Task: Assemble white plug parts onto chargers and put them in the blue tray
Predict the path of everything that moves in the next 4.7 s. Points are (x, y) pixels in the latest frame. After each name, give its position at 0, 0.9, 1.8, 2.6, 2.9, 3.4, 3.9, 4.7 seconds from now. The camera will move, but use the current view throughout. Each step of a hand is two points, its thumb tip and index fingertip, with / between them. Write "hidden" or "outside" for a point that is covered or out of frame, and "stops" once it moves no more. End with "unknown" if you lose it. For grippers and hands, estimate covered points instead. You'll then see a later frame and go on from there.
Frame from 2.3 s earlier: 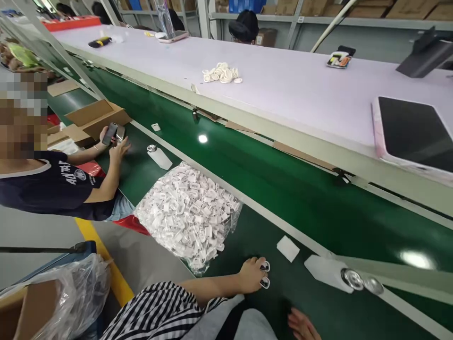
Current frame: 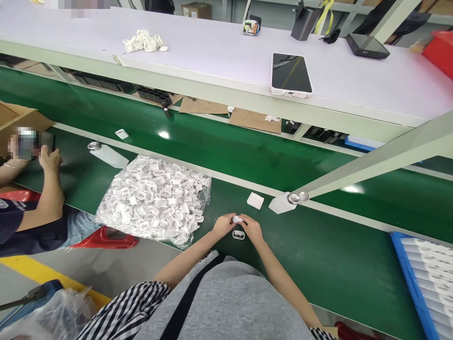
white charger body: (237, 221) (239, 222) (239, 224) (238, 220) (250, 220) stops
white plug part: hidden hidden hidden hidden hidden (225, 214) (240, 235) (238, 234)
left hand: (234, 222)/(236, 215) (233, 221)/(234, 219) (234, 223)/(235, 217) (222, 213)/(222, 211) (196, 190)/(198, 185) (221, 210)/(224, 210) (231, 239)/(236, 225) (235, 237)/(238, 231)
right hand: (240, 221)/(236, 216) (240, 226)/(239, 219) (238, 224)/(238, 219) (240, 223)/(241, 218) (252, 222)/(256, 214) (244, 227)/(244, 216) (242, 236)/(239, 229) (241, 238)/(238, 230)

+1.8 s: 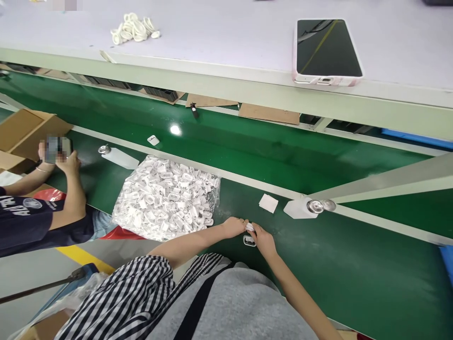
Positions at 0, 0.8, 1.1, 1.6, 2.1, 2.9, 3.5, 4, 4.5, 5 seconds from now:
white charger body: (250, 229) (249, 224) (263, 225) stops
white charger body: (249, 241) (249, 241) (249, 241) (249, 241) (247, 241) (250, 242) (253, 243) (267, 242) (281, 240) (280, 240)
white charger body: (153, 141) (153, 141) (153, 141) (153, 141) (153, 141) (153, 141) (153, 141) (153, 141) (215, 152) (236, 229)
white plug part: hidden hidden hidden (235, 220) (252, 242) (250, 240) hidden hidden hidden hidden
left hand: (245, 228)/(246, 222) (232, 217)/(232, 214) (204, 193)/(206, 186) (231, 217)/(233, 215) (242, 245)/(247, 230) (246, 244)/(249, 237) (248, 243)/(249, 245) (250, 244)/(251, 245) (220, 161)/(213, 154) (235, 232)/(237, 226)
right hand: (249, 230)/(249, 224) (251, 229)/(252, 223) (265, 228)/(269, 219) (256, 237)/(256, 223) (253, 243)/(250, 235) (252, 245)/(249, 236) (255, 243)/(252, 243) (254, 243)/(251, 241) (281, 242)/(286, 237) (286, 243)/(290, 236)

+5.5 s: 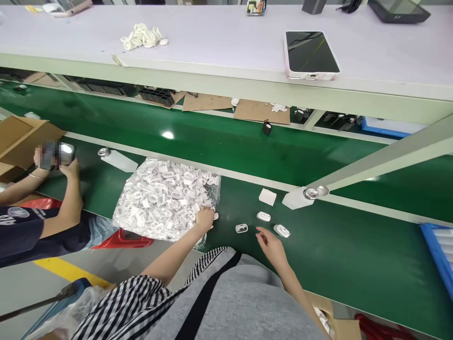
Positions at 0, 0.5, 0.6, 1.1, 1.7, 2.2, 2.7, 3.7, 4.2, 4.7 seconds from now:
white charger body: (263, 216) (263, 216) (263, 216) (263, 216) (263, 216) (263, 216) (263, 216) (293, 235) (358, 261) (400, 279)
white charger body: (282, 231) (282, 231) (282, 231) (282, 231) (282, 231) (282, 231) (282, 231) (310, 251) (382, 282) (430, 299)
white charger body: (241, 229) (240, 227) (241, 228) (243, 229) (242, 229) (244, 230) (250, 237) (298, 254) (365, 284) (402, 297)
white plug part: (215, 216) (227, 215) (227, 215) (227, 215) (227, 215) (227, 215) (227, 215) hidden hidden hidden
left hand: (211, 216)/(212, 215) (238, 227)/(239, 226) (239, 228)/(241, 226) (242, 220)/(243, 211) (238, 232)/(241, 225) (236, 229)/(239, 231) (238, 235)/(241, 222) (292, 249)/(296, 226) (357, 281)/(359, 249) (393, 296)/(407, 275)
right hand: (258, 234)/(255, 228) (244, 227)/(241, 227) (242, 228)/(242, 227) (244, 230)/(240, 224) (244, 231)/(241, 226) (247, 230)/(244, 230) (252, 241)/(250, 234) (293, 263)/(305, 244) (360, 291)/(367, 270) (395, 304)/(417, 282)

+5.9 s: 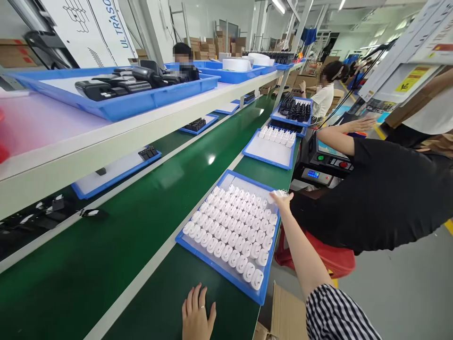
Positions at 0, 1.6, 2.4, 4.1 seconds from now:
right hand: (270, 191)/(290, 189) (263, 201)/(270, 196) (257, 192)/(268, 196) (258, 192)/(260, 196)

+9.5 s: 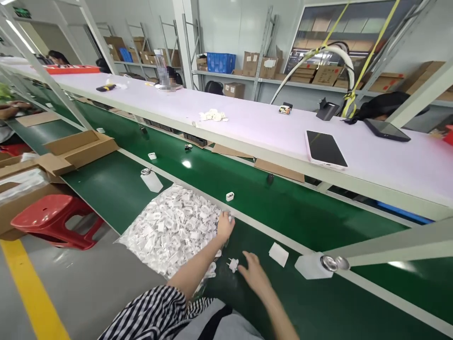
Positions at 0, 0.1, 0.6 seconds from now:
white charger body: (230, 196) (231, 196) (249, 210)
white plug part: (233, 264) (230, 265) (259, 251)
left hand: (232, 220)/(230, 213) (230, 207)/(228, 200) (244, 217)/(245, 212)

